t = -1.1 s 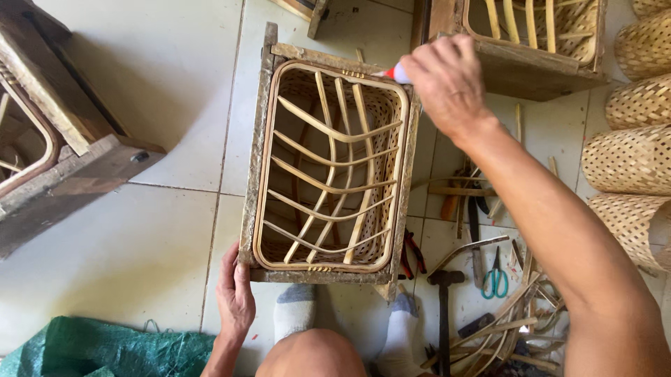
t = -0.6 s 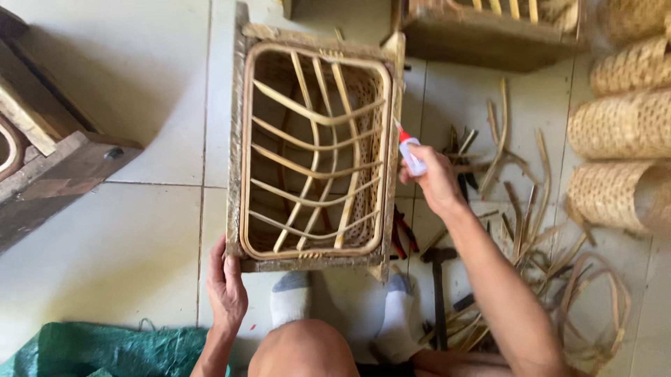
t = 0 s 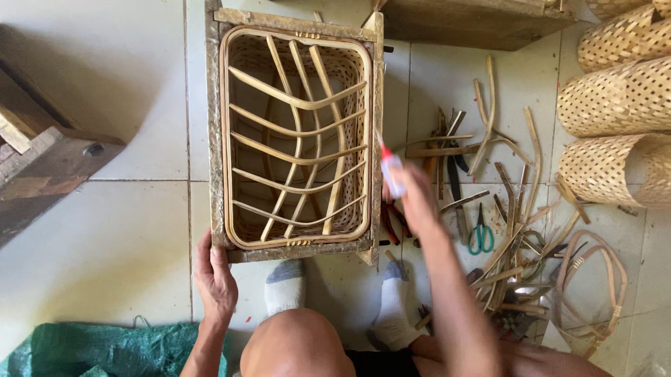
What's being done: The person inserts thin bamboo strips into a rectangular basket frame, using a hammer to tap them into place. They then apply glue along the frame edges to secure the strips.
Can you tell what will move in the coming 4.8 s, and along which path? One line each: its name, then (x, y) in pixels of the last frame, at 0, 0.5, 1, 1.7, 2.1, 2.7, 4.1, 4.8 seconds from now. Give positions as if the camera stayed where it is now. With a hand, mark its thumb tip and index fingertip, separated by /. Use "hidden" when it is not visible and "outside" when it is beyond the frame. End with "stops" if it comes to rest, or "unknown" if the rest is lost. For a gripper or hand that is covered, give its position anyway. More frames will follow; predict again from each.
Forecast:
white glue bottle with red nozzle: (393, 174) (382, 200) (387, 250) (379, 261) (385, 255) (369, 256) (558, 208) (497, 270)
left hand: (217, 245)/(215, 227) (215, 248)/(213, 230) (215, 250)/(211, 230) (215, 245)/(213, 227) (255, 259)/(215, 222) (255, 259)/(214, 223) (325, 288)/(329, 250) (389, 250)/(397, 233)
right hand: (394, 170)/(384, 172) (386, 194)/(377, 200) (390, 244)/(378, 248) (377, 260)/(371, 260) (380, 267)/(391, 241) (372, 267)/(375, 246) (573, 223)/(542, 193) (493, 288)/(494, 264)

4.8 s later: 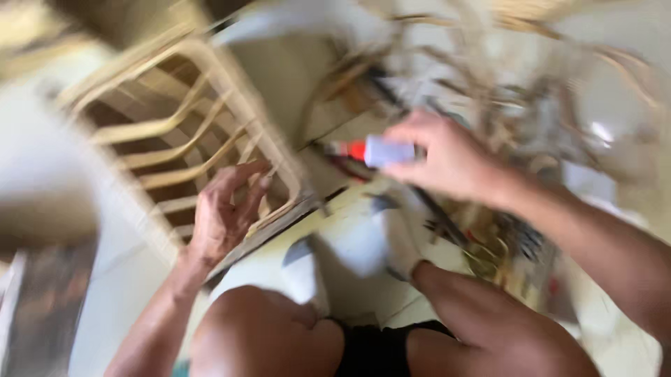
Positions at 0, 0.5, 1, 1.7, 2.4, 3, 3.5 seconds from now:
white glue bottle with red nozzle: (384, 152) (276, 182) (260, 186) (217, 214) (276, 156) (301, 167) (253, 161)
left hand: (266, 189)/(266, 170) (226, 236)/(189, 225) (211, 238)/(184, 228) (213, 240)/(177, 231) (213, 238)/(187, 231) (206, 239)/(184, 228) (206, 241)/(185, 233)
right hand: (386, 172)/(379, 147) (292, 189)/(272, 170) (274, 187)/(258, 174) (229, 205)/(221, 198) (291, 161)/(271, 144) (317, 159)/(302, 152) (272, 163)/(243, 148)

